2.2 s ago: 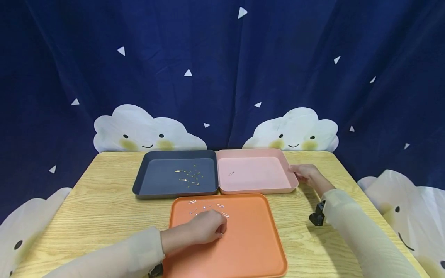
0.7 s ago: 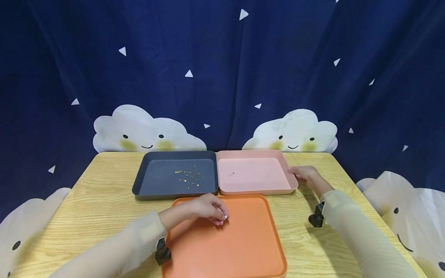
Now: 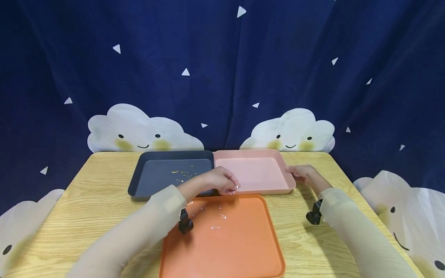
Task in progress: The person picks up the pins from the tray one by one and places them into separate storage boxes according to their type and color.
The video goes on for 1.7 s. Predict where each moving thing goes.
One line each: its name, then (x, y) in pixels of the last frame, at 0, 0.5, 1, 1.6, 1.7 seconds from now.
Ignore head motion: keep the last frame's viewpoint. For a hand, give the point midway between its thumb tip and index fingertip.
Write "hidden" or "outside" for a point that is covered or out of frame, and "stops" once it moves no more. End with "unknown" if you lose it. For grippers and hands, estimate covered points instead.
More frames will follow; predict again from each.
silver safety pin: (237, 188) (238, 172) hidden hidden hidden
left hand: (239, 188) (242, 170) (240, 166) (237, 169) (236, 168)

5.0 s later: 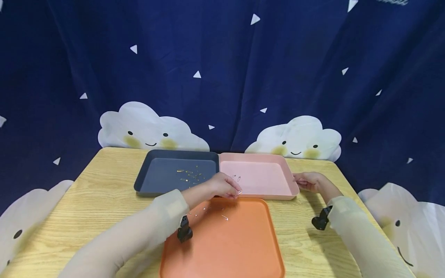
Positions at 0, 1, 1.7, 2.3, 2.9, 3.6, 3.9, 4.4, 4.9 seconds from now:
silver safety pin: (240, 192) hidden hidden (238, 171) (238, 171) (238, 171) (238, 171) hidden hidden
silver safety pin: (225, 217) (225, 217) (225, 217) (225, 217) (229, 214) (234, 211) (236, 201) (238, 179) (238, 170)
left hand: (241, 193) (239, 168) (242, 186) (229, 217) (226, 218) (236, 210) (238, 201) (239, 182) (242, 169)

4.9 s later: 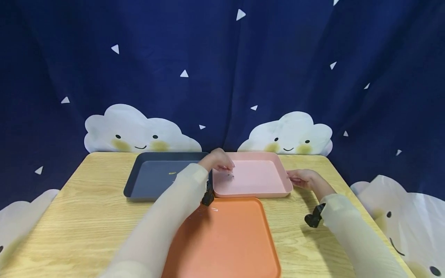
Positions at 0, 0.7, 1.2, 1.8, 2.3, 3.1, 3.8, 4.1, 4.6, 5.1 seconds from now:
silver safety pin: (214, 209) (214, 209) (214, 209) hidden hidden (219, 217) (224, 192) (227, 177) (227, 169) hidden
left hand: (234, 169) (230, 166) (224, 182) (218, 209) (216, 214) (223, 213) (227, 191) (229, 177) (229, 167) (223, 161)

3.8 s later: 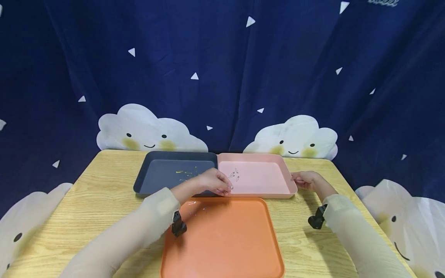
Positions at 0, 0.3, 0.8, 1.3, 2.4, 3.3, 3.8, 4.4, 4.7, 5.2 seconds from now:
silver safety pin: (229, 192) (233, 177) (233, 169) hidden hidden hidden hidden hidden hidden hidden
silver safety pin: hidden hidden hidden hidden hidden hidden (218, 216) (224, 197) (227, 189) (232, 172)
left hand: (233, 189) (235, 177) (235, 167) (229, 162) (209, 211) (213, 218) (220, 213) (225, 195) (229, 187) (234, 172)

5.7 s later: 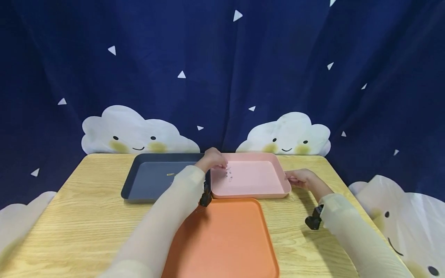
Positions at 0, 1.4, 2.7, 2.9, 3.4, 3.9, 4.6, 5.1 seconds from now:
silver safety pin: hidden hidden (211, 233) (212, 233) (217, 218) (223, 197) (230, 177) hidden
left hand: (227, 166) (210, 202) (215, 231) (216, 230) (220, 214) (226, 194) (232, 174) (232, 170)

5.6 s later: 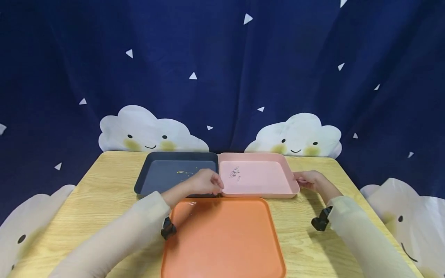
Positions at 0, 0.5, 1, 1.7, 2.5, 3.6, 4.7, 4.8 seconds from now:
silver safety pin: hidden hidden hidden (208, 216) (223, 197) (240, 171) hidden hidden
left hand: (223, 190) (200, 217) (198, 218) (210, 215) (225, 194) (243, 170) (237, 173) (233, 180)

